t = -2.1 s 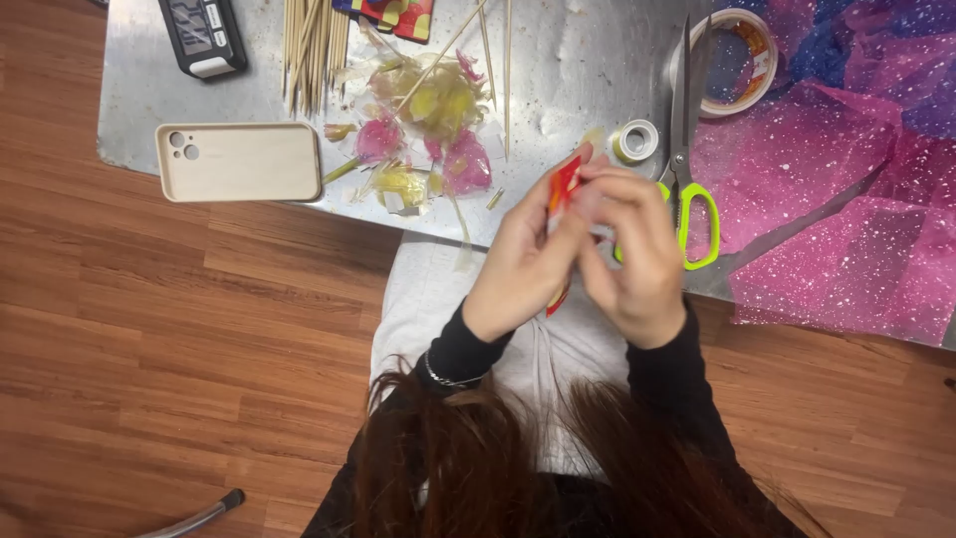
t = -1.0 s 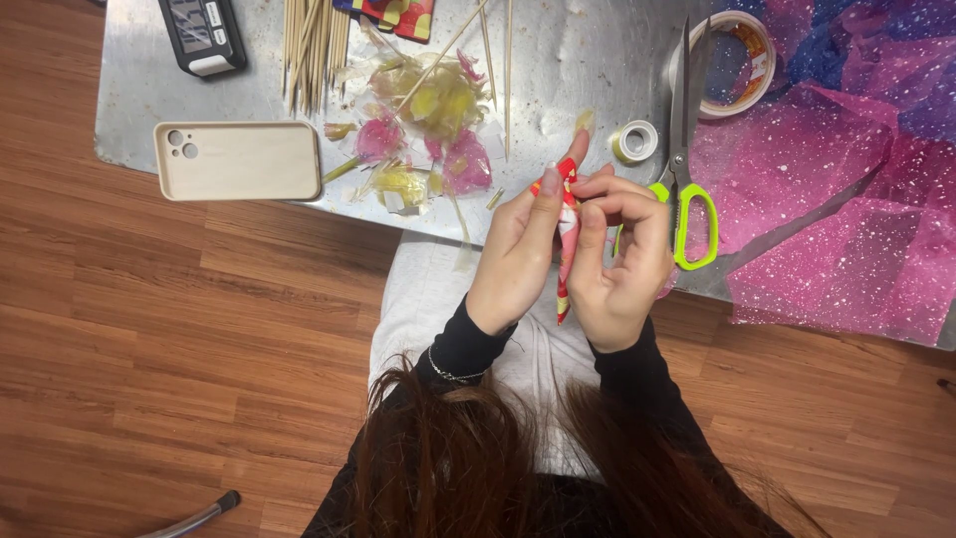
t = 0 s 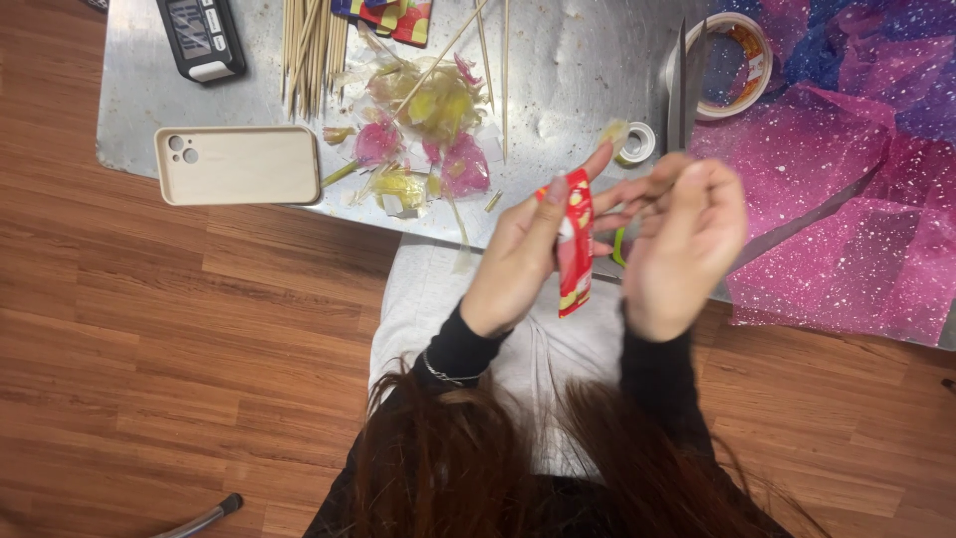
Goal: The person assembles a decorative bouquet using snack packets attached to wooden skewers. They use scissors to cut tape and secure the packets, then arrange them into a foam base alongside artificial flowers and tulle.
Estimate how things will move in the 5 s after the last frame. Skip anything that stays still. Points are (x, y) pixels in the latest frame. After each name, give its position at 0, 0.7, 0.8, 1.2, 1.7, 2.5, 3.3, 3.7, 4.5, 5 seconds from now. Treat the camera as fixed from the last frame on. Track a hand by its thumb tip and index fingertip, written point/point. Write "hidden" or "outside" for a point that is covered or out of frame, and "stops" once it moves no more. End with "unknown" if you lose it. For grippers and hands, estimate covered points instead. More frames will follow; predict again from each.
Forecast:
red stick-shaped snack packet: (575, 242) (570, 251) (565, 248) (567, 250) (562, 252) (569, 205) (569, 194) (563, 194) (561, 197) (564, 181)
crumpled piece of clear yellowish tape: (614, 133) (643, 160) (630, 151) (609, 151) (578, 151) (569, 113) (567, 105) (559, 100) (548, 106) (555, 120)
left hand: (560, 177)/(567, 275) (569, 178)/(627, 174) (566, 177)/(619, 168) (544, 169)/(606, 158) (544, 181)/(591, 156) (561, 200)/(576, 127) (559, 206)/(571, 133) (553, 207)/(563, 124) (542, 217)/(553, 128) (553, 196)/(558, 137)
right hand: (697, 169)/(675, 176) (684, 161)/(679, 163) (713, 160)/(666, 140) (618, 216)/(640, 209) (558, 239)/(573, 228) (589, 217)/(595, 222) (586, 219)/(587, 214) (565, 225)/(573, 222) (553, 220)/(558, 219) (536, 188)/(542, 189)

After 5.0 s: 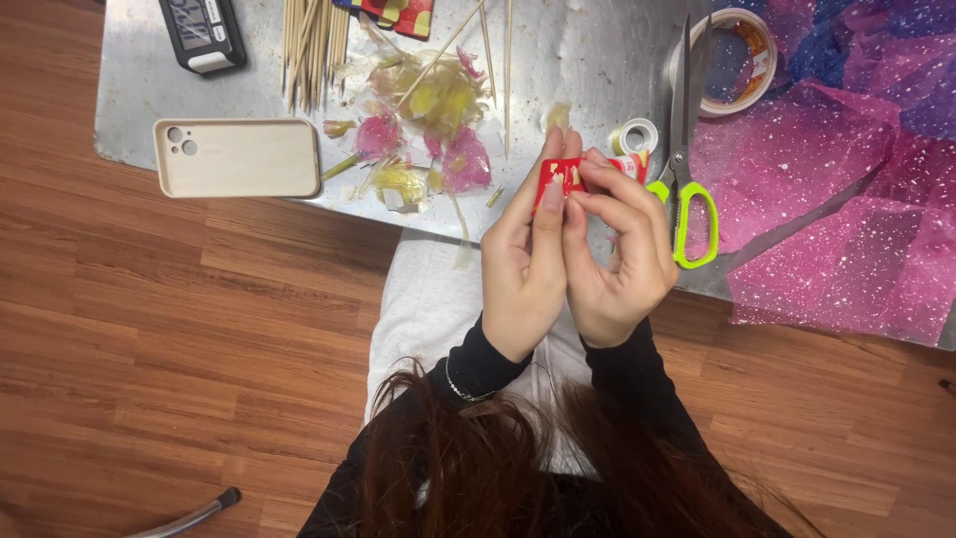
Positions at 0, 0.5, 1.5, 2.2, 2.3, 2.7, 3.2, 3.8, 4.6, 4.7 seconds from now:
crumpled piece of clear yellowish tape: (559, 117) (554, 115) (562, 116) (563, 115) (560, 116) (561, 115) (548, 100) stops
left hand: (557, 193)/(561, 134) (548, 192)/(556, 133) (557, 192)/(564, 136) (561, 195)/(563, 135) (560, 195)/(560, 136) (554, 194)/(559, 135) (555, 191)/(550, 122) (555, 194)/(548, 120) (557, 197)/(555, 124) (559, 194)/(556, 124)
right hand: (539, 185)/(545, 186) (567, 189)/(573, 190) (589, 196)/(601, 193) (586, 200)/(606, 198) (588, 203)/(610, 199) (581, 214)/(603, 191) (575, 208)/(603, 172) (561, 194)/(578, 172) (575, 195)/(589, 190) (578, 195)/(590, 188)

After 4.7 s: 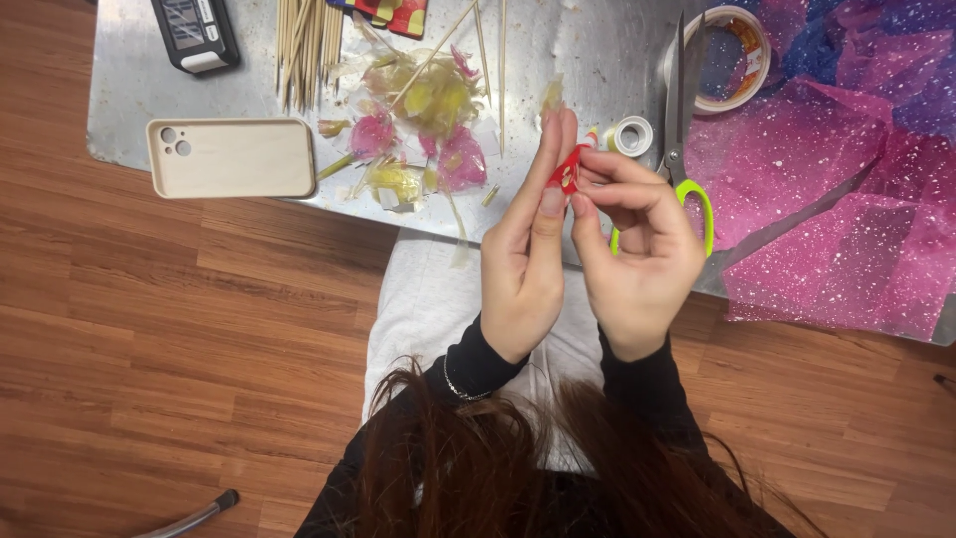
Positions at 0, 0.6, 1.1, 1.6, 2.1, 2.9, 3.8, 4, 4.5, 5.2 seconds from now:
red stick-shaped snack packet: (568, 172) (564, 173) (557, 176) (553, 177) (551, 178) (554, 182) (570, 200) (559, 199) (561, 221) (552, 206)
crumpled piece of clear yellowish tape: (551, 97) (550, 96) (545, 96) (544, 99) (543, 99) (547, 106) (575, 117) (568, 105) (582, 120) (556, 103)
left hand: (556, 193)/(553, 123) (553, 194)/(552, 121) (539, 189)/(541, 117) (537, 187)/(539, 118) (538, 190)/(542, 120) (540, 190)/(548, 123) (556, 186)/(571, 127) (598, 200)/(567, 119) (528, 170)/(548, 120) (544, 180)/(559, 125)
right hand: (575, 194)/(588, 187) (571, 194)/(587, 188) (554, 210)/(598, 161) (568, 192)/(577, 176) (561, 192)/(574, 180) (567, 197)/(576, 181) (586, 205)/(589, 193) (586, 196)/(589, 185) (585, 202)/(586, 192) (559, 192)/(566, 190)

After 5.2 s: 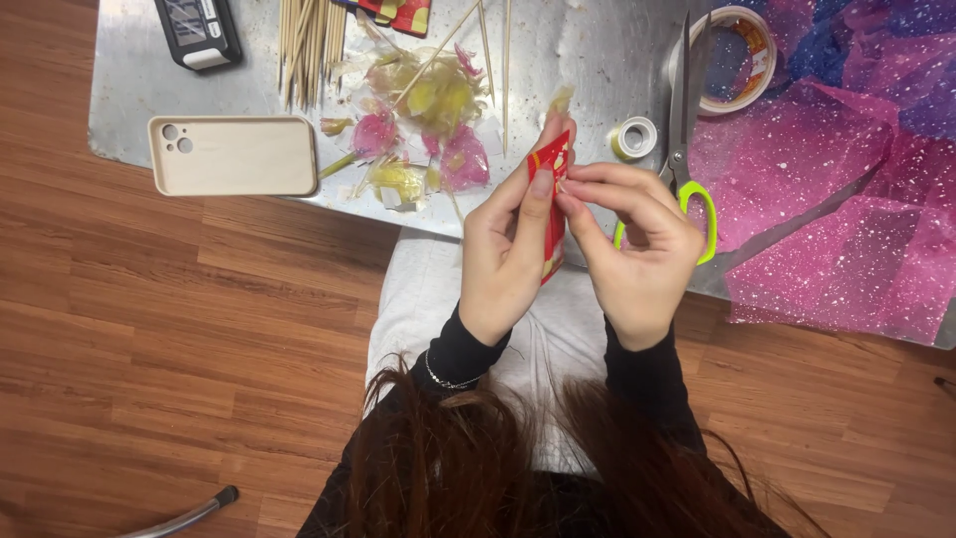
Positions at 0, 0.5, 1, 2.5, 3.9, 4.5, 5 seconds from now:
red stick-shaped snack packet: (554, 206) (557, 216) (559, 216) (555, 248) (470, 259) (340, 260) (294, 254)
crumpled piece of clear yellowish tape: (560, 102) (567, 106) (571, 110) (607, 158) (617, 149) (377, 185) (376, 182)
left hand: (547, 179)/(562, 124) (545, 174)/(562, 122) (546, 174)/(565, 120) (547, 185)/(584, 185) (482, 187)/(529, 194) (339, 208)/(369, 198) (318, 203)/(342, 186)
right hand: (562, 192)/(569, 190) (580, 196)/(591, 192) (590, 191)/(600, 188) (621, 179)/(626, 174) (627, 157)/(637, 136) (389, 194)/(389, 196) (384, 204)/(383, 202)

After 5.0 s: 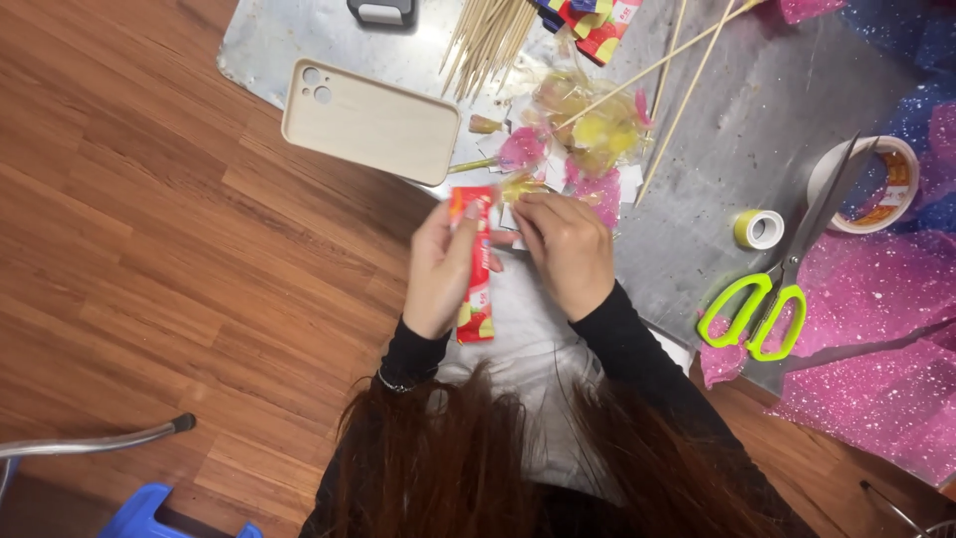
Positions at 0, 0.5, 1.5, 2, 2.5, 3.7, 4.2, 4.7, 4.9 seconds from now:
red stick-shaped snack packet: (475, 265) (500, 257) (521, 237) (652, 128) outside outside stops
left hand: (473, 201)/(491, 187) (482, 191)/(522, 188) (494, 175)/(533, 158) (648, 158)/(643, 98) outside (930, 177)/(942, 169) outside outside unknown
right hand: (518, 214)/(517, 212) (528, 221)/(529, 198) (566, 213)/(546, 221) (642, 175)/(663, 102) outside (902, 220)/(887, 266) outside outside outside

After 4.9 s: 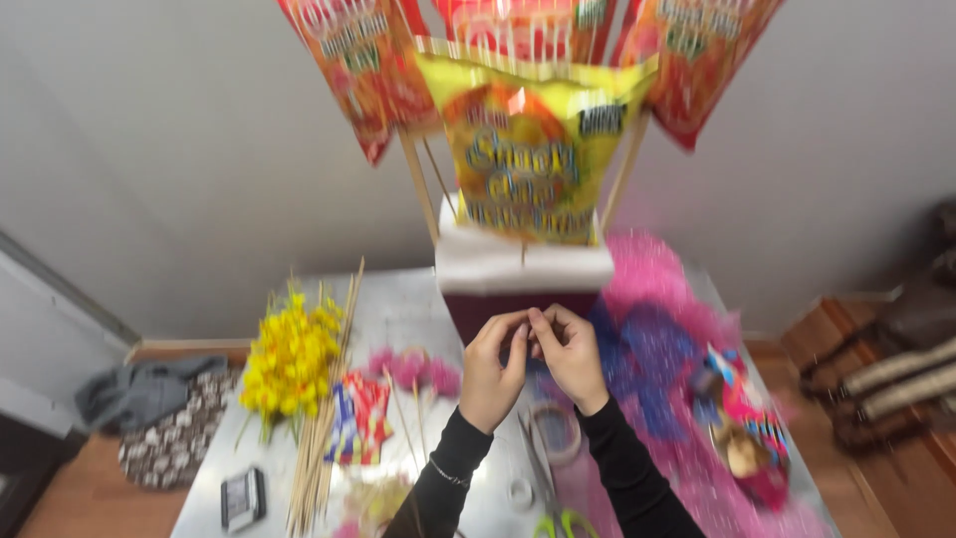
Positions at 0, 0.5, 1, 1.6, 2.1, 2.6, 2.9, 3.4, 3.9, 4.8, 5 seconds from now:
yellow Oishi snack bag on a skewer: (526, 152) (536, 169) (537, 159) (552, 162) (577, 113) (574, 106) (592, 80) (570, 62) (560, 43) outside (648, 2)
left hand: (519, 326)/(534, 313) (515, 255)/(510, 232) (515, 260)/(512, 250) (529, 254)/(525, 257) (524, 254)/(522, 252) (521, 256)/(519, 254) stops
right hand: (532, 309)/(531, 336) (520, 243)/(530, 223) (527, 250)/(526, 236) (532, 254)/(536, 243) (522, 241)/(523, 234) (520, 240)/(518, 230) (520, 244)/(520, 237) (517, 243)/(517, 240) (517, 246)/(515, 239) (528, 237)/(520, 234) (528, 238)/(519, 234)

